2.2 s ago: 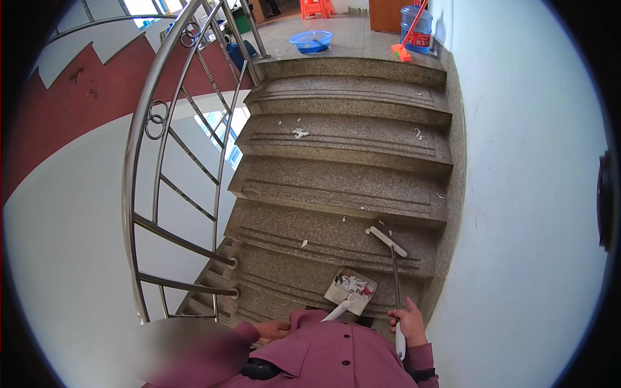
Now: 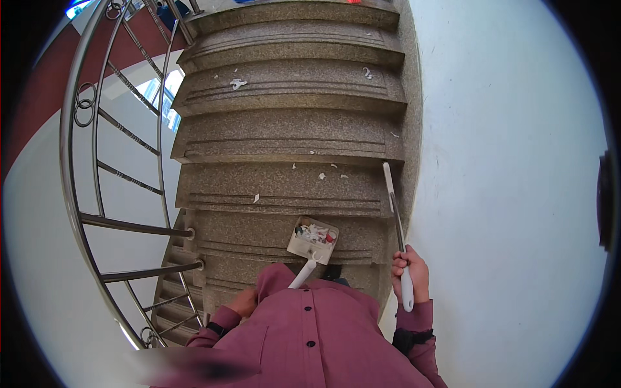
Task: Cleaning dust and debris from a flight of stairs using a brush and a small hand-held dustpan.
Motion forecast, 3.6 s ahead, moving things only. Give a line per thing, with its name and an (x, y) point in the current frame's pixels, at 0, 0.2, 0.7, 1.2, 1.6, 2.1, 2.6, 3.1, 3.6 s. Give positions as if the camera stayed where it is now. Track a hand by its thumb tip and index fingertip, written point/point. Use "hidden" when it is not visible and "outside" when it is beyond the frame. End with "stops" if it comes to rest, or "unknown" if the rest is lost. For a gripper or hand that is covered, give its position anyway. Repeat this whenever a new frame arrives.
white broom with metal handle: (399, 228) (398, 217) (385, 191) (398, 203) (379, 188) (347, 205) (342, 212) (324, 224) (277, 247)
beige long-handled dustpan: (312, 241) (312, 241) (312, 241) (312, 241) (312, 241) (312, 241) (312, 241) (312, 241) (300, 246)
left hand: (267, 305)/(264, 297) (264, 303)/(260, 296) (251, 299)/(254, 295) (253, 292)/(255, 289) (247, 300)/(250, 295) (246, 287)/(250, 280) (316, 240)/(324, 240) (303, 259)/(312, 245) (241, 294)/(250, 275)
right hand: (404, 254)/(405, 245) (404, 236)/(402, 236) (388, 200)/(390, 199) (398, 215)/(400, 214) (366, 200)/(363, 200) (337, 222)/(335, 224) (330, 221)/(324, 226) (336, 232)/(330, 236) (320, 255)/(320, 263)

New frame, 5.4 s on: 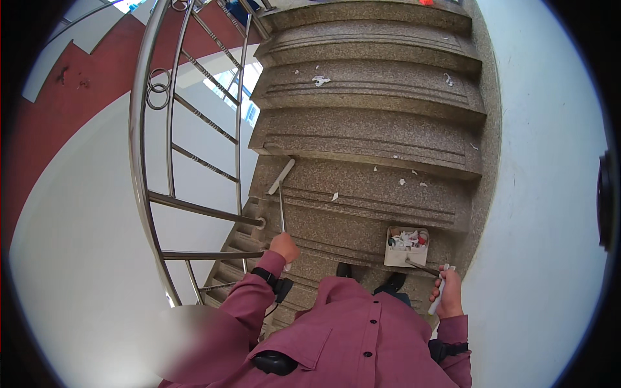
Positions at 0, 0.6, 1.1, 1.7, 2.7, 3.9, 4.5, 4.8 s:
white broom with metal handle: (282, 210) (339, 219) (364, 224) (315, 219) (337, 195) (308, 197) (321, 207) (313, 225)
beige long-handled dustpan: (407, 247) (445, 251) (457, 251) (454, 248) (469, 252) (415, 259) (384, 251) (383, 249)
left hand: (292, 246)/(287, 247) (347, 260)/(340, 261) (364, 263)/(361, 261) (303, 260)/(302, 258) (296, 201)/(294, 200) (246, 205)/(251, 202) (266, 240)/(268, 229) (251, 262)/(252, 250)
right hand: (445, 273)/(440, 269) (445, 270)/(442, 266) (446, 269)/(441, 264) (445, 270)/(440, 264) (443, 270)/(440, 265) (447, 268)/(448, 269) (452, 266)/(455, 267) (452, 265)/(453, 267)

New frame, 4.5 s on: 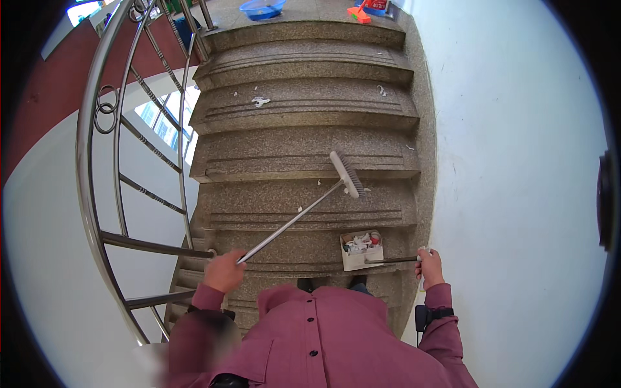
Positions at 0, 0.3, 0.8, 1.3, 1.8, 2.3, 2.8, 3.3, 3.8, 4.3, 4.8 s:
white broom with metal handle: (291, 222) (284, 242) (355, 221) (378, 187) (389, 184) (375, 186) (385, 181) (351, 188) (368, 182) (341, 193) (315, 199)
beige long-handled dustpan: (362, 250) (361, 249) (373, 243) (389, 221) (405, 217) (399, 218) (377, 215) (374, 221) (365, 226) stops
left hand: (242, 265)/(241, 254) (230, 292)/(228, 280) (296, 247)/(297, 238) (340, 190)/(344, 185) (344, 190)/(345, 185) (334, 194)/(336, 189) (349, 194)/(351, 191) (310, 205)/(314, 201) (332, 203)/(333, 199) (299, 217)/(307, 205) (270, 226)/(278, 215)
right hand: (421, 250)/(422, 251) (421, 249)/(422, 251) (419, 251)/(420, 253) (415, 254)/(423, 253) (415, 253)/(421, 253) (414, 254)/(420, 253) (410, 259)/(417, 257) (411, 259)/(415, 258) (407, 265)/(411, 263) stops

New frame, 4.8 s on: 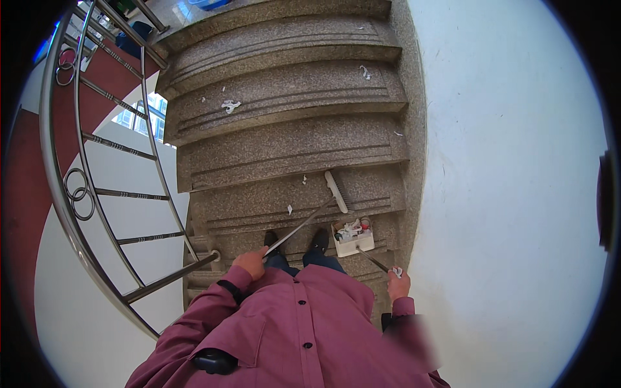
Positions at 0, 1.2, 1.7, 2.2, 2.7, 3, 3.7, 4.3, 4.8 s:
white broom with metal handle: (299, 228) (284, 232) (281, 234) (302, 226) (279, 233) (274, 234) (230, 238) (215, 243) (230, 259)
beige long-handled dustpan: (353, 237) (353, 238) (352, 238) (350, 238) (352, 239) (350, 240) (331, 244) (310, 245) (323, 259)
small white paper scraps: (329, 189) hidden hidden (304, 190) (307, 191) stops
left hand: (262, 263)/(267, 248) (245, 272)/(250, 257) (246, 273)/(251, 259) (261, 259)/(268, 243) (242, 271)/(246, 256) (235, 270)/(239, 259) (183, 271)/(183, 262) (167, 281)/(168, 276) (196, 300)/(193, 294)
right hand: (391, 271)/(393, 269) (390, 271)/(391, 269) (389, 269)/(390, 268) (388, 268)/(389, 268) (387, 268)/(388, 268) (386, 268)/(387, 269) (377, 286)/(377, 288) (359, 284)/(359, 288) (341, 283)/(344, 285)

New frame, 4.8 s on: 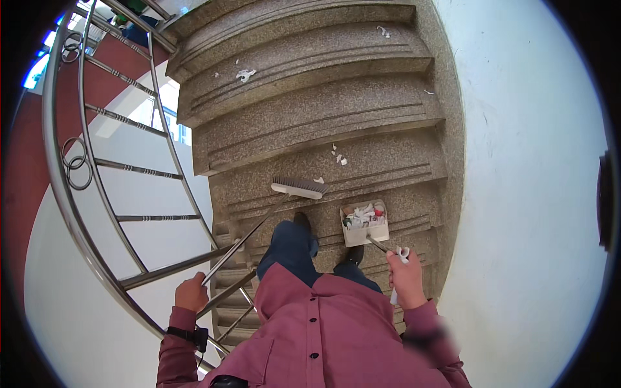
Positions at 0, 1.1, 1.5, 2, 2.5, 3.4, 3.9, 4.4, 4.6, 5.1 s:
white broom with metal handle: (247, 236) (274, 244) (282, 233) (299, 226) (306, 223) (329, 222) (328, 220) (327, 229) (323, 228) (313, 254)
beige long-handled dustpan: (365, 223) (363, 231) (365, 232) (374, 233) (372, 231) (356, 238) (360, 236) stops
small white paper scraps: (341, 159) (341, 159) (341, 159) (341, 159) (341, 159) (341, 159) (341, 159) (344, 167) (344, 167) (342, 187)
left hand: (205, 288)/(202, 281) (239, 307)/(235, 296) (253, 300)/(249, 288) (288, 278)/(285, 258) (296, 272)/(292, 251) (334, 255)/(333, 242) (328, 255)/(324, 235) (321, 264)/(324, 255) (320, 263)/(319, 244) (301, 295)/(298, 273)

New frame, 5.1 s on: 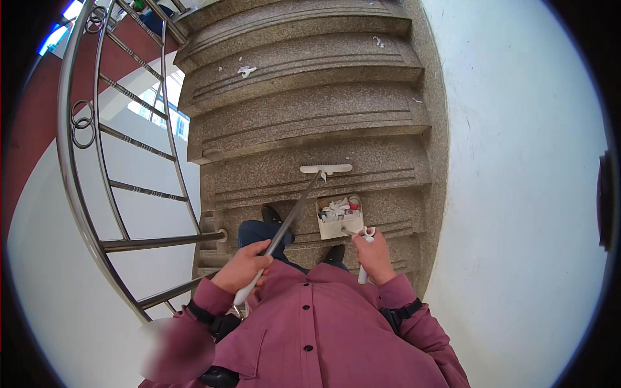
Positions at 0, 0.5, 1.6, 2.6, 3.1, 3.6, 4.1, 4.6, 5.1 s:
white broom with metal handle: (286, 224) (273, 224) (279, 237) (282, 232) (297, 215) (286, 243) (285, 217) (287, 242) (302, 210)
beige long-handled dustpan: (340, 217) (346, 220) (348, 220) stops
small white paper scraps: (324, 175) (327, 174) (337, 185) hidden hidden hidden hidden hidden hidden
left hand: (270, 262)/(271, 244) (259, 267)/(258, 250) (260, 288)/(258, 267) (256, 282)/(261, 258) (273, 257)/(275, 236) (254, 293)/(261, 271) (253, 266)/(257, 244) (252, 292)/(257, 269) (284, 251)/(287, 233)
right hand: (357, 236)/(362, 235) (371, 265)/(376, 262) (374, 268)/(379, 262) (373, 265)/(378, 260) (373, 265)/(377, 263) (372, 262)/(376, 257) stops

